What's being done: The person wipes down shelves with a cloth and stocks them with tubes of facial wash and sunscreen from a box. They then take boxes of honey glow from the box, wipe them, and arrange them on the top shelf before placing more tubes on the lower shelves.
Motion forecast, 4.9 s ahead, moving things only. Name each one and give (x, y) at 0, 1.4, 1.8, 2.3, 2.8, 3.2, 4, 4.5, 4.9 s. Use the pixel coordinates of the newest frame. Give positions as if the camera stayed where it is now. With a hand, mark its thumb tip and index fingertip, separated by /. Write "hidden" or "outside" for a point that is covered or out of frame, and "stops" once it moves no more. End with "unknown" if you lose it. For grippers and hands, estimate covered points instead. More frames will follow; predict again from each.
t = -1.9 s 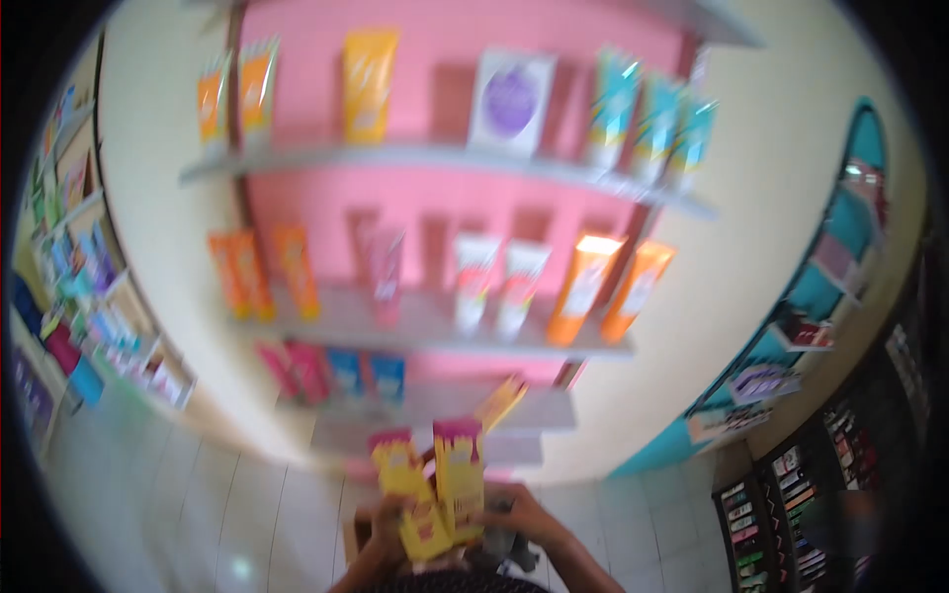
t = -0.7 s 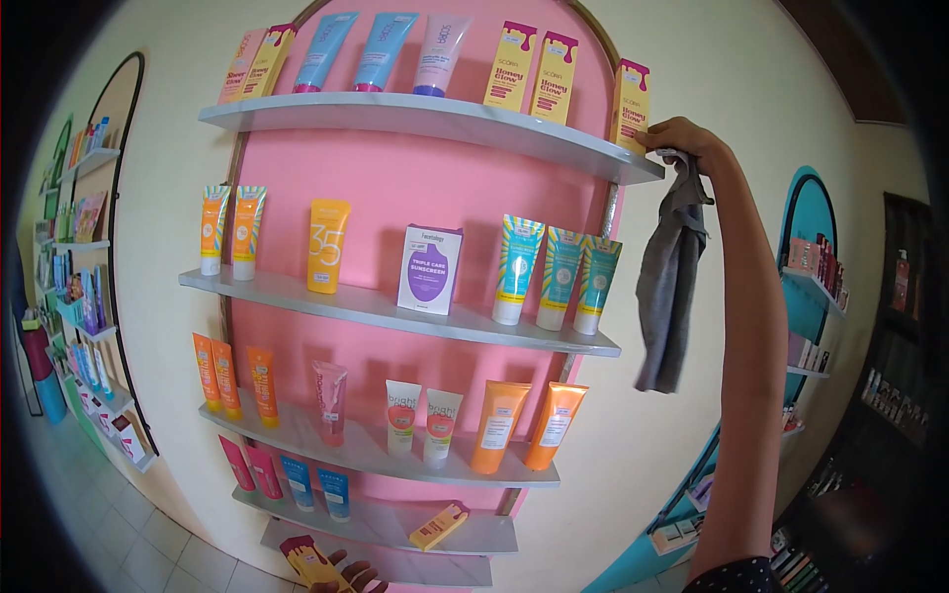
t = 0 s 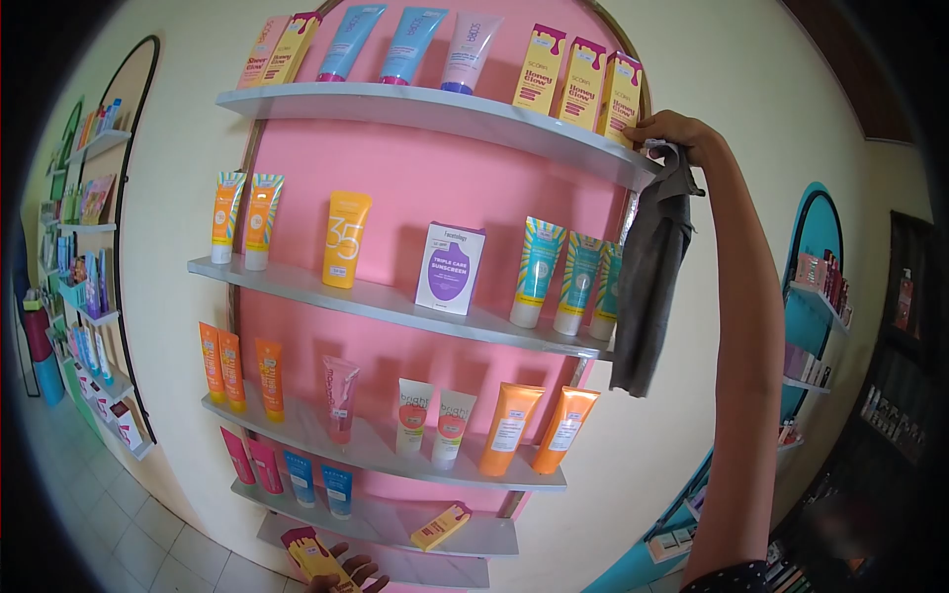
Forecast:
yellow Honey Glow box: (317, 562) (389, 553) (395, 536) (733, 198) (656, 119) (653, 115) (639, 88) stops
gray cloth: (651, 274) (430, 587) (342, 557) (292, 543) (227, 533) (236, 536) (232, 529) (230, 521) (225, 519)
left hand: (323, 578)/(342, 546) (377, 536)/(409, 526) (393, 534)/(401, 512) (274, 539)/(294, 522) (227, 548)/(244, 534) (236, 549)/(249, 534) (243, 545)/(248, 541) (240, 537)/(246, 535) (234, 534)/(241, 532)
right hand: (624, 131)/(634, 144) (410, 523)/(401, 495) outside/(409, 535) (702, 237)/(718, 222) (640, 140)/(677, 143) (641, 140)/(667, 154) (517, 40)/(542, 25) (515, 37)/(539, 19) (509, 39)/(535, 22)

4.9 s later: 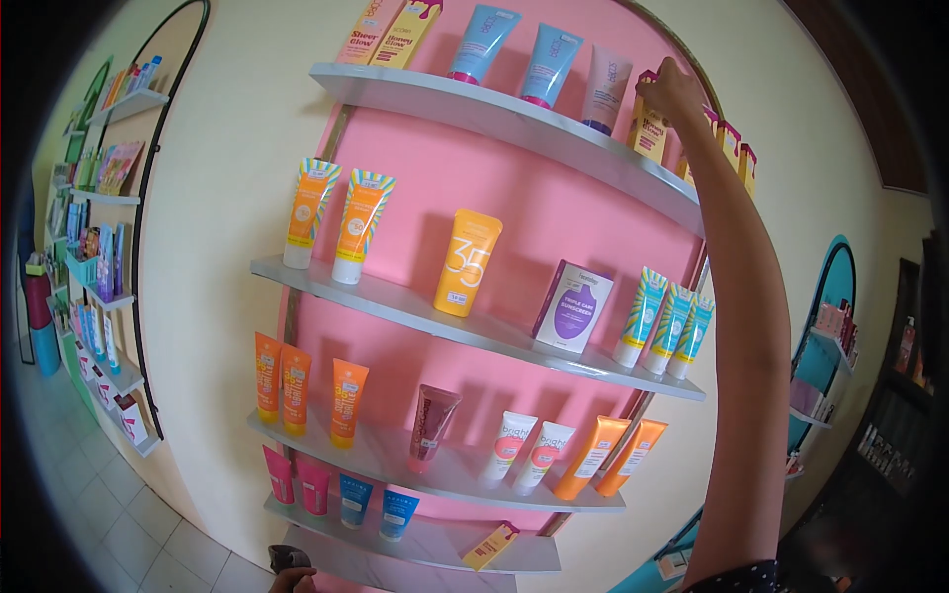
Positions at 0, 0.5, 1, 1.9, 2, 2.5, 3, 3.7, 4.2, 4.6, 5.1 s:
yellow Honey Glow box: (728, 145) (728, 145) (728, 145) (728, 145) (728, 145) (723, 171) (716, 166) stops
yellow Honey Glow box: (690, 163) (690, 163) (696, 153) (687, 142) stops
gray cloth: (289, 559) (288, 560) (294, 561) (295, 566) (294, 566) (304, 566) (305, 569) (316, 571) (312, 574) (314, 577) outside
left hand: (303, 576)/(308, 572) (304, 578)/(309, 575) (309, 578)/(314, 574) (310, 583)/(316, 581) (308, 584)/(315, 582) (319, 584)/(324, 581) (320, 586)/(326, 582) (328, 589)/(336, 586) (324, 592)/(330, 588) outside/(333, 590) outside
right hand: (640, 86)/(660, 74) (654, 76)/(677, 67) (696, 109)/(708, 104) (689, 94)/(703, 98) (709, 92)/(723, 96) (721, 125)/(726, 124) (711, 123)/(719, 120) (744, 207)/(741, 196) (738, 206)/(738, 200) (740, 211)/(736, 200) (788, 263)/(784, 260)

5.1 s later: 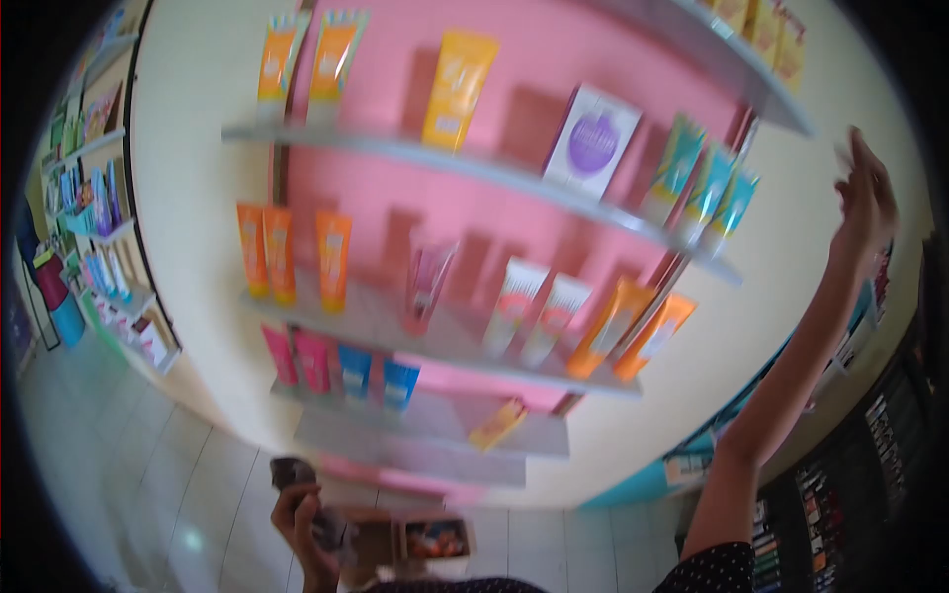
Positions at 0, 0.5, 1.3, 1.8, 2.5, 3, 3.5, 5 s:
yellow Honey Glow box: (498, 424) (498, 424) (498, 424) (498, 424) (502, 425) (499, 495) (515, 510) (441, 523)
gray cloth: (304, 497) (327, 552) (413, 571) (436, 570) (506, 485) (527, 496) (559, 512) (487, 552)
left hand: (309, 500)/(317, 492) (328, 542)/(323, 530) (333, 536)/(332, 532) (311, 467)/(317, 460) (387, 482)/(384, 464) (488, 490)/(505, 500) (506, 500)/(512, 490) (430, 506)/(454, 495)
right hand: (849, 145)/(844, 142) (351, 582)/(344, 563) (414, 571)/(431, 579) (442, 560)/(444, 553) (492, 446)/(487, 431) (508, 549)/(497, 521) (570, 501)/(567, 483) (467, 520)/(460, 508)

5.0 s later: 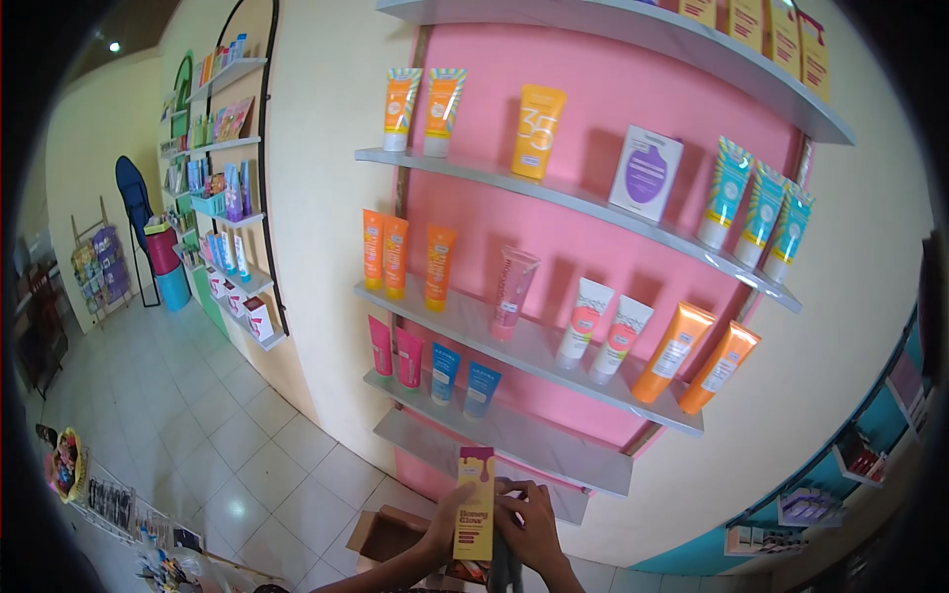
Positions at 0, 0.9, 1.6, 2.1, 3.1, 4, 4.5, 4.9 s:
yellow Honey Glow box: (474, 504) (354, 463) stops
gray cloth: (507, 546) (381, 490) (373, 487) (373, 488) (379, 493) (391, 489) stops
yellow SPF 35 tube: (537, 132) (540, 133) (513, 126) stops
white and purple sunscreen box: (647, 173) (647, 173) (647, 173) (647, 173) (603, 159) stops
teal striped sunscreen tube: (725, 193) (725, 193) (725, 193) (725, 193) (725, 193) (720, 182) (684, 173) (685, 174)
left hand: (469, 484)/(497, 485) (342, 444)/(372, 451) (335, 442)/(366, 449) (335, 442)/(366, 447) (339, 447)/(370, 454) (346, 440)/(374, 448) stops
right hand: (499, 508)/(497, 496) (520, 149)/(557, 120) (500, 152)/(515, 132) (655, 198)/(697, 159) (604, 178)/(621, 152) (731, 135)/(725, 130) (692, 125)/(686, 118) (765, 136)/(752, 121)

